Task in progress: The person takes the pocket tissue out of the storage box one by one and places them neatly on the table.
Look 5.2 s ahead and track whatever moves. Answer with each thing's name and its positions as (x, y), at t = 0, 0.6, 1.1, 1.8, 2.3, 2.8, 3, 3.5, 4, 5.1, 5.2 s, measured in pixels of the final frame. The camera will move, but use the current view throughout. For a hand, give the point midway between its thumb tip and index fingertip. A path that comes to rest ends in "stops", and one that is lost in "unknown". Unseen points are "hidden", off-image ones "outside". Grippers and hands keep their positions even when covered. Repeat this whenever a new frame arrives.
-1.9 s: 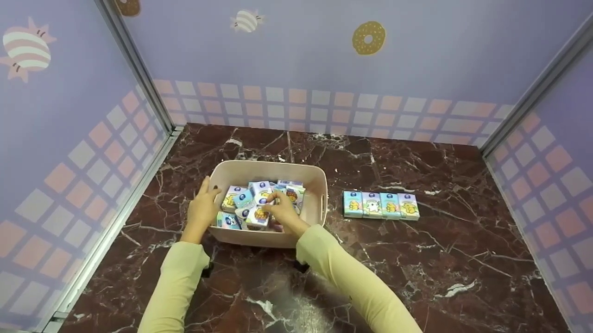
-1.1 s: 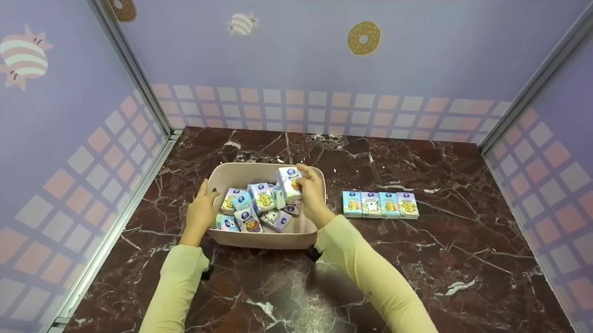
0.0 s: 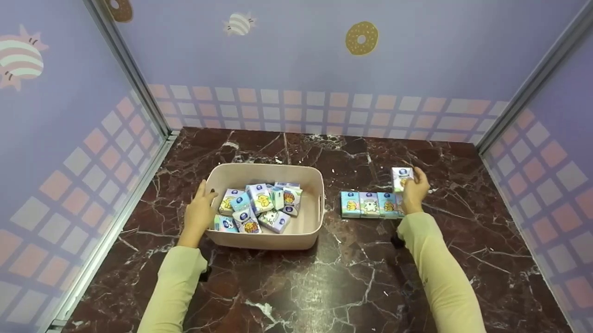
beige plastic storage box: (265, 206) (265, 206) (265, 206) (265, 206) (265, 206) (265, 206) (265, 206) (265, 206) (264, 206) (274, 215) (275, 217)
purple tissue pack with orange cartoon: (403, 179) (428, 202) (430, 211) (424, 205) stops
right hand: (408, 171) (434, 192) (438, 201) (425, 202) (424, 202) (407, 180) (383, 170) (317, 179) (308, 193) (322, 203) (323, 205)

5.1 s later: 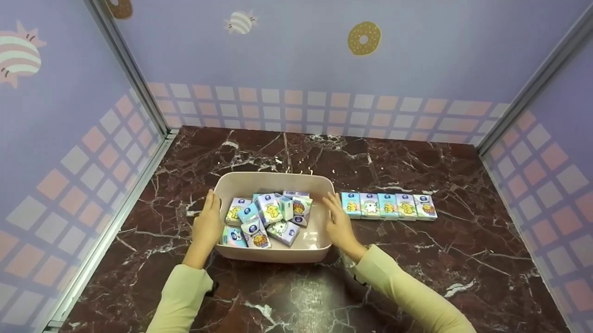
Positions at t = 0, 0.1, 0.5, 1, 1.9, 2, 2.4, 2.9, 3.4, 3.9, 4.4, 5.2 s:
purple tissue pack with orange cartoon: (300, 216) (300, 216) (300, 216) (300, 216) (306, 219) (306, 219) (307, 219) (308, 218) (306, 205) (344, 170) (356, 205) (351, 230)
left hand: (215, 202) (215, 204) (216, 204) (216, 204) (214, 200) (215, 197) (219, 184) stops
right hand: (323, 205) (324, 206) (319, 205) (301, 195) (300, 197) (300, 197) (299, 198) (301, 208) (307, 191) (344, 165) (363, 204) (358, 225)

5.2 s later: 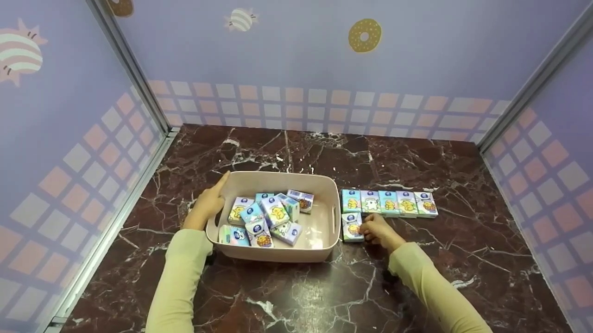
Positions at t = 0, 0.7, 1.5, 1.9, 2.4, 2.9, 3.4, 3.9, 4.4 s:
blue tissue pack with yellow cartoon: (291, 208) (291, 208) (291, 208) (291, 208) (291, 208) (292, 210) (292, 207) (290, 185) (299, 163)
right hand: (359, 222) (340, 225) (339, 199) (305, 187) (281, 194) (279, 205) (284, 204) (292, 180) (308, 164)

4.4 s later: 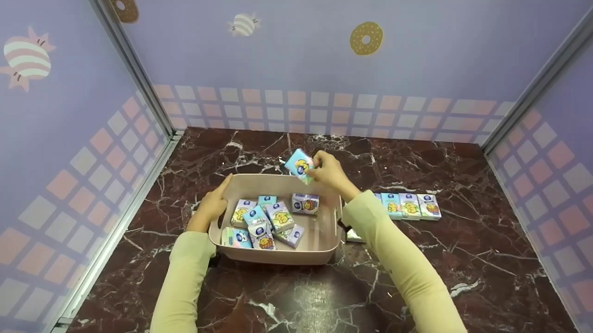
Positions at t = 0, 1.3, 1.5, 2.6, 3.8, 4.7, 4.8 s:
blue tissue pack with yellow cartoon: (301, 166) (374, 214) (377, 221) (376, 229) stops
right hand: (310, 166) (375, 206) (379, 215) (381, 223) (350, 192) (287, 180) (284, 183)

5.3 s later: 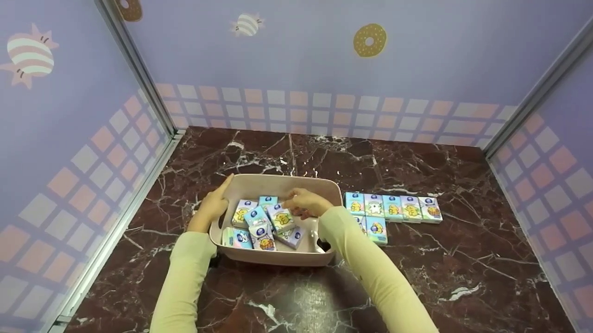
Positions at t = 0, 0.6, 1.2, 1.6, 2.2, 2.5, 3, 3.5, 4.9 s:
lilac tissue pack with yellow cartoon: (281, 217) (280, 218) (281, 211) (284, 190) (309, 178) (332, 183) (370, 198) (392, 218) (396, 231)
right hand: (281, 200) (274, 209) (280, 202) (286, 184) (312, 173) (335, 178) (374, 196) (397, 218) (400, 224)

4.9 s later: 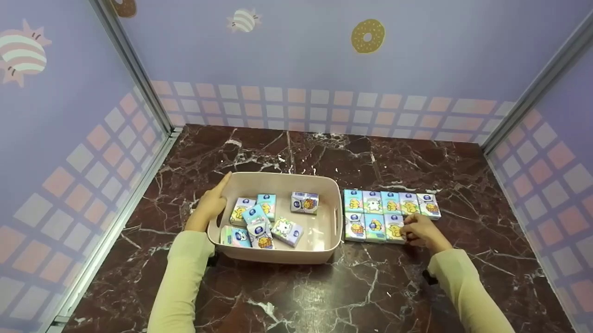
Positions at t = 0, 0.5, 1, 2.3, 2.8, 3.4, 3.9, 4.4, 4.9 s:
purple tissue pack with white cartoon: (287, 231) (287, 231) (287, 231) (287, 231) (287, 233) (282, 237) (283, 237) (284, 233) (287, 187)
right hand: (399, 221) (385, 193) (341, 180) (278, 207) (279, 215) (274, 229) (279, 232) (285, 217) (294, 185)

